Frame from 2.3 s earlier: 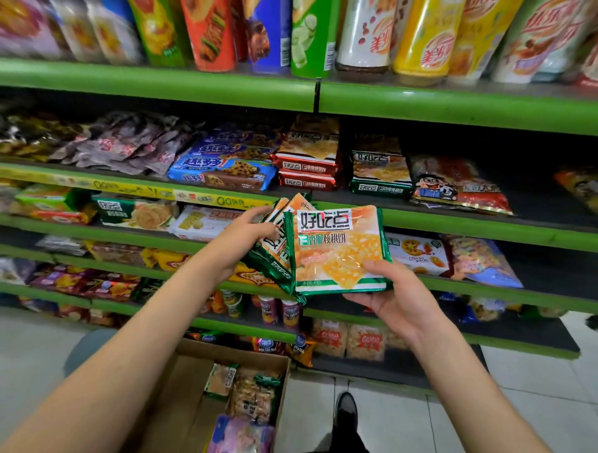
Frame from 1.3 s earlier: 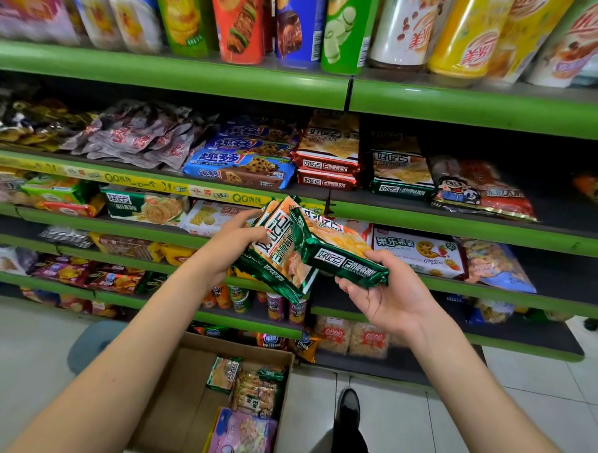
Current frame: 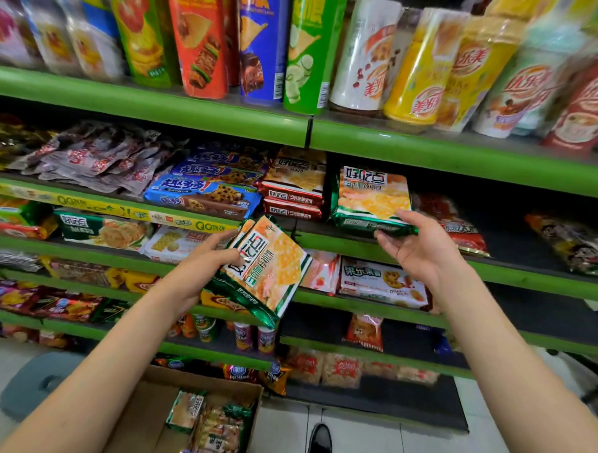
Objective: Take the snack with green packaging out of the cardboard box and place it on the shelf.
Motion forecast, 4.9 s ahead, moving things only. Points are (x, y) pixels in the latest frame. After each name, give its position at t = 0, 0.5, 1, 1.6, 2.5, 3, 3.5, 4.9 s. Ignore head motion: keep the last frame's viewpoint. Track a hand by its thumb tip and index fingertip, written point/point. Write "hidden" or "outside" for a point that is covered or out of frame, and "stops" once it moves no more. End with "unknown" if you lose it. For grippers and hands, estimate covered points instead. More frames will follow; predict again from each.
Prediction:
green and orange biscuit pack: (372, 199) (371, 178) (360, 177) (354, 175) (366, 173) stops
green and orange biscuit pack: (266, 266) (254, 274) (250, 266) (256, 260) (269, 287) (340, 284) (356, 288) (355, 264)
green and orange biscuit pack: (241, 291) (229, 301) (225, 292) (229, 288) (220, 286) (236, 284) (227, 279) (256, 251)
left hand: (244, 261)/(245, 231) (229, 274)/(233, 241) (228, 265)/(232, 235) (234, 257)/(235, 228) (235, 282)/(247, 284) (216, 294)/(221, 279) (205, 294)/(209, 274) (240, 262)/(244, 246)
right hand: (391, 214)/(390, 216) (376, 194)/(401, 179) (373, 180)/(355, 165) (355, 187)/(353, 167) (279, 299)/(280, 297) (349, 298)/(350, 288) (364, 305)/(367, 294) (367, 279)/(368, 270)

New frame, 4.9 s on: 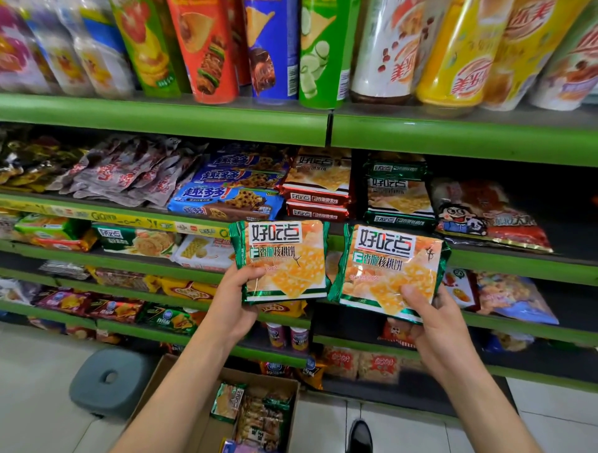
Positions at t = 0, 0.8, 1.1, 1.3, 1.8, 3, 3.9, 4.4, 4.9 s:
green and orange biscuit pack: (390, 271) (400, 259) (403, 260) (401, 261) (401, 261) (367, 276) (407, 242) (405, 179) (402, 154)
green and orange biscuit pack: (281, 260) (295, 250) (299, 250) (297, 249) (297, 248) (367, 238) (408, 208) (407, 158) (403, 143)
left hand: (265, 273)/(268, 255) (280, 261)/(282, 244) (284, 262)/(284, 244) (282, 261)/(284, 244) (281, 261)/(283, 244) (336, 226)/(341, 231) (390, 245)/(373, 184) (394, 176)/(381, 163) unknown
right hand: (405, 289)/(405, 275) (413, 275)/(412, 262) (415, 276)/(414, 265) (415, 276)/(414, 265) (416, 277)/(415, 265) (412, 242)/(394, 241) (404, 257)/(442, 190) (400, 188)/(411, 169) (407, 167)/(424, 150)

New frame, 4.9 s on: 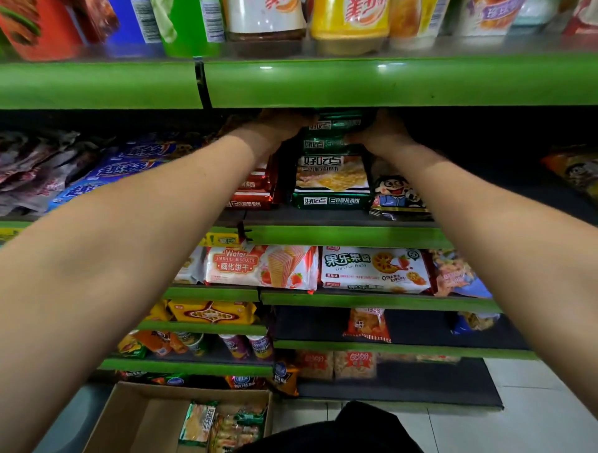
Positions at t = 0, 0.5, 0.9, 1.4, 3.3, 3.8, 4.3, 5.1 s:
green and orange biscuit pack: (198, 423) (198, 423) (198, 423) (198, 423) (198, 423) (183, 432) (167, 441) outside
green and orange biscuit pack: (250, 417) (250, 417) (250, 417) (250, 417) (250, 417) (244, 414) (238, 418) outside
right hand: (340, 140)/(358, 121) (336, 124)/(356, 118) (347, 105)/(363, 102) (356, 147)/(369, 139) (229, 427)/(235, 425) (247, 418)/(249, 418) (233, 413)/(238, 413) outside/(170, 444)

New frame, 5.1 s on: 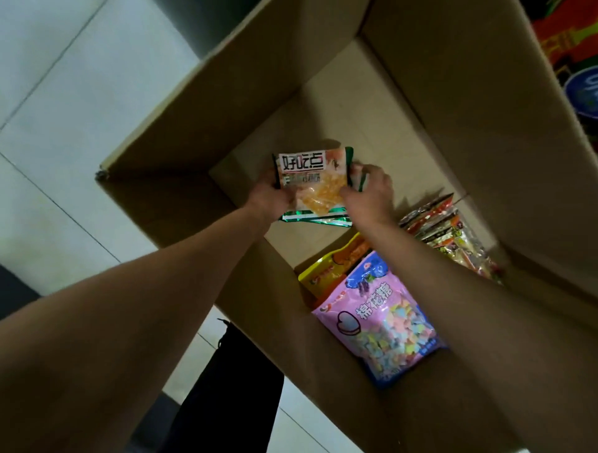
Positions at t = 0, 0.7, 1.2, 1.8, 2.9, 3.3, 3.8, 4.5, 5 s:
green and orange biscuit pack: (313, 183) (377, 211) hidden hidden hidden hidden hidden hidden hidden
green and orange biscuit pack: (336, 215) (353, 263) hidden hidden hidden hidden hidden hidden hidden
left hand: (296, 191)/(294, 176) (347, 212)/(346, 212) unknown
right hand: (341, 188)/(354, 172) (365, 239)/(378, 206) unknown

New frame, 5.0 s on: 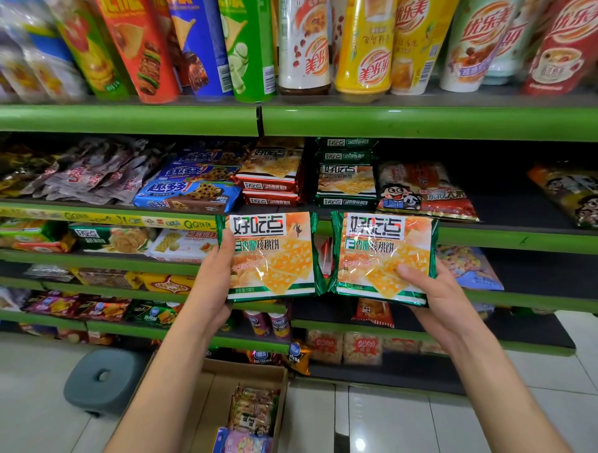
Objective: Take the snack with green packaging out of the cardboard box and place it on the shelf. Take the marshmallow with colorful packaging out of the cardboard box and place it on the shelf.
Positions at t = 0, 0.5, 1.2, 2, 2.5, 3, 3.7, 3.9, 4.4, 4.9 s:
green and orange biscuit pack: (271, 255) (275, 253) (302, 236) (348, 210) (351, 163) (353, 161) (350, 158) stops
green and orange biscuit pack: (383, 257) (385, 255) (374, 256) (345, 247) (349, 190) stops
left hand: (231, 231)/(251, 236) (234, 228)/(255, 235) (261, 215)/(287, 224) (327, 213)/(306, 187) (347, 172)/(317, 149) (339, 179)/(320, 148) (327, 168)/(315, 166) (321, 191)/(313, 180) (231, 332)/(237, 330) (155, 410)/(152, 407)
right hand: (395, 269)/(394, 248) (395, 268)/(395, 248) (384, 250)/(383, 242) (369, 225)/(388, 191) (352, 187)/(379, 147) (356, 182)/(374, 144) (357, 188)/(387, 143) (375, 193)/(394, 163) (293, 309)/(293, 308) (198, 390)/(196, 390)

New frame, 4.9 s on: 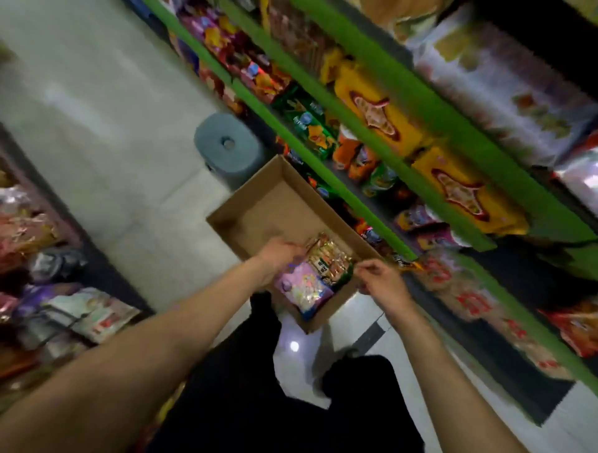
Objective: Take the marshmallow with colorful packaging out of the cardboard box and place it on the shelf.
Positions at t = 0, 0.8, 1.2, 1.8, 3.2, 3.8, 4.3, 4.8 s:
colorful marshmallow bags, pink and orange: (303, 287) (300, 283) (298, 287) (302, 286) (270, 201) outside outside outside
left hand: (301, 254)/(303, 253) (286, 265)/(284, 269) (293, 270)/(285, 266) (288, 270)/(284, 270) (287, 165)/(261, 151) outside outside unknown
right hand: (352, 271)/(352, 271) (308, 275)/(309, 270) (304, 282)/(310, 272) (311, 271)/(311, 269) (313, 187)/(317, 171) outside outside unknown

